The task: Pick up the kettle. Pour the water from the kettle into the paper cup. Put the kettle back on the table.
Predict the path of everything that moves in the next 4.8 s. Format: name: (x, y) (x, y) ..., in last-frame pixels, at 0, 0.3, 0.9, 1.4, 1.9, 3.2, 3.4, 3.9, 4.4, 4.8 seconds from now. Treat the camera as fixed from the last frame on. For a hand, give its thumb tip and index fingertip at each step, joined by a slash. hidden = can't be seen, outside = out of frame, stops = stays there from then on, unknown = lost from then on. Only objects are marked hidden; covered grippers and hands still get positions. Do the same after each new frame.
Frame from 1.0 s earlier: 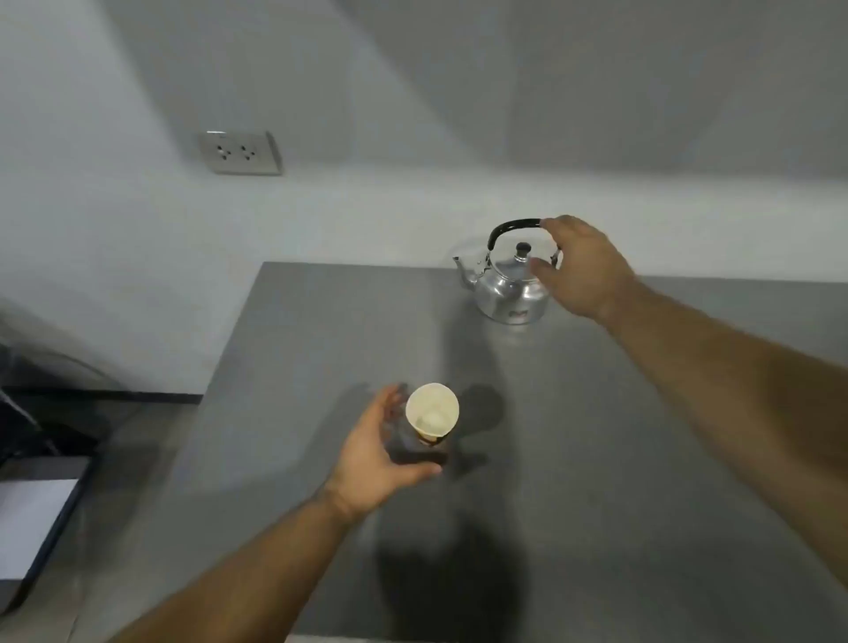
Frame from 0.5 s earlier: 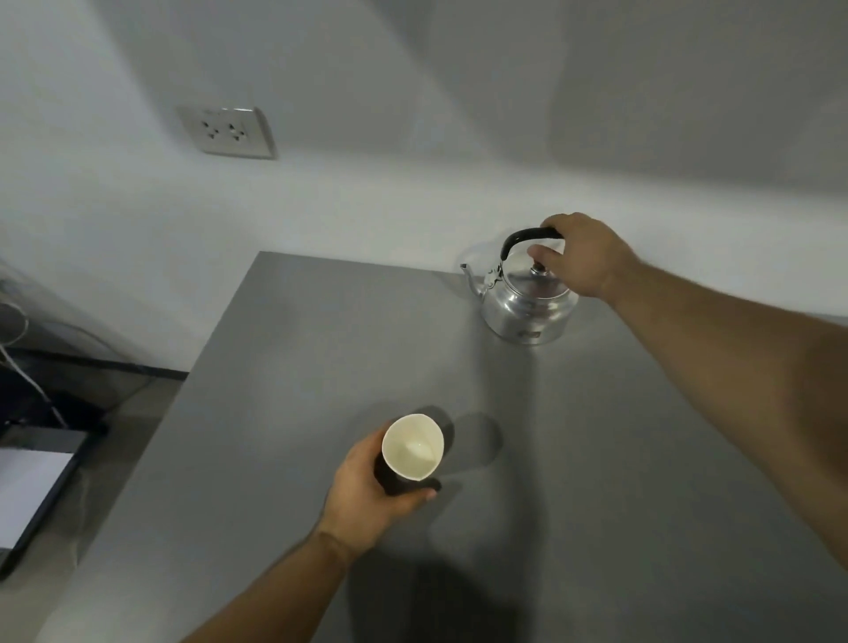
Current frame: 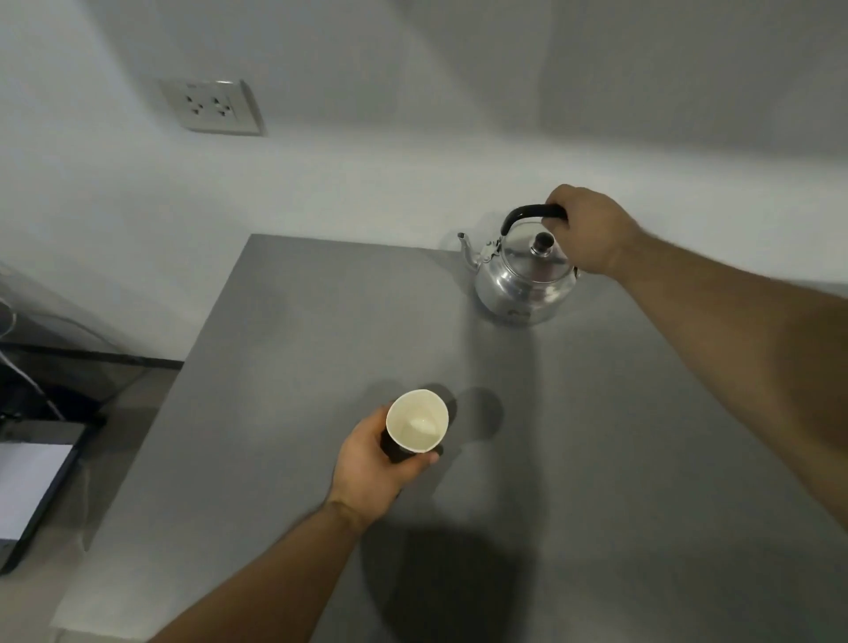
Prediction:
silver metal kettle with black handle: (525, 277) (537, 313) (550, 475) (564, 494) (553, 474) (564, 478) (566, 478) (563, 477) (547, 471) (549, 407)
right hand: (552, 215)/(550, 214) (569, 250)/(570, 251) (547, 394)/(551, 383) (493, 407)/(506, 391) (443, 394)/(462, 382) (431, 389)/(457, 383) (434, 390)/(459, 384) (430, 388)/(455, 382) (490, 390)/(508, 378) (549, 337)/(566, 342)

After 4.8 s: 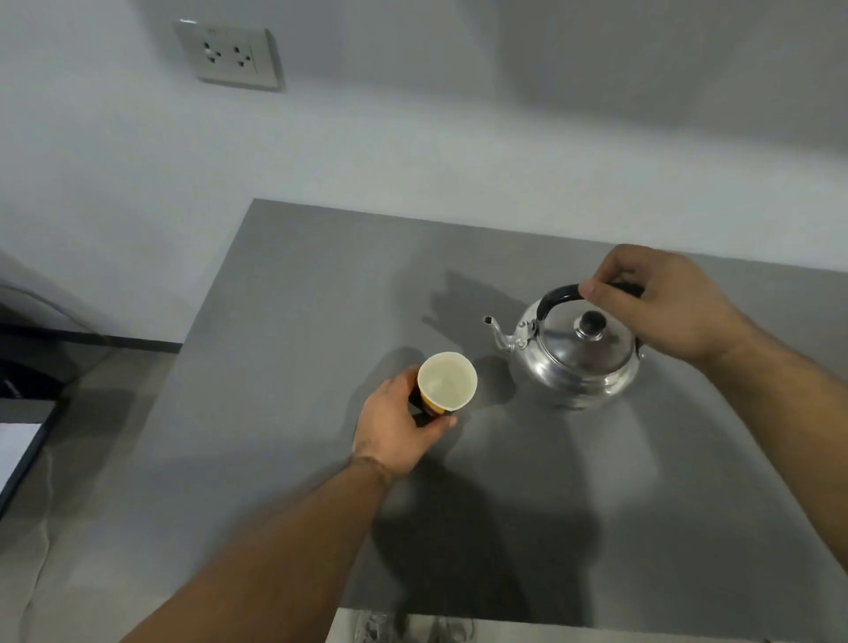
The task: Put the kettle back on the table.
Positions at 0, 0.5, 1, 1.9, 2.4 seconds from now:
silver metal kettle with black handle: (579, 353) (546, 276) (539, 251) stops
right hand: (584, 286)/(596, 293) (565, 212)/(575, 225) (554, 181)/(565, 194) (559, 174)/(566, 178) (571, 212)/(562, 217)

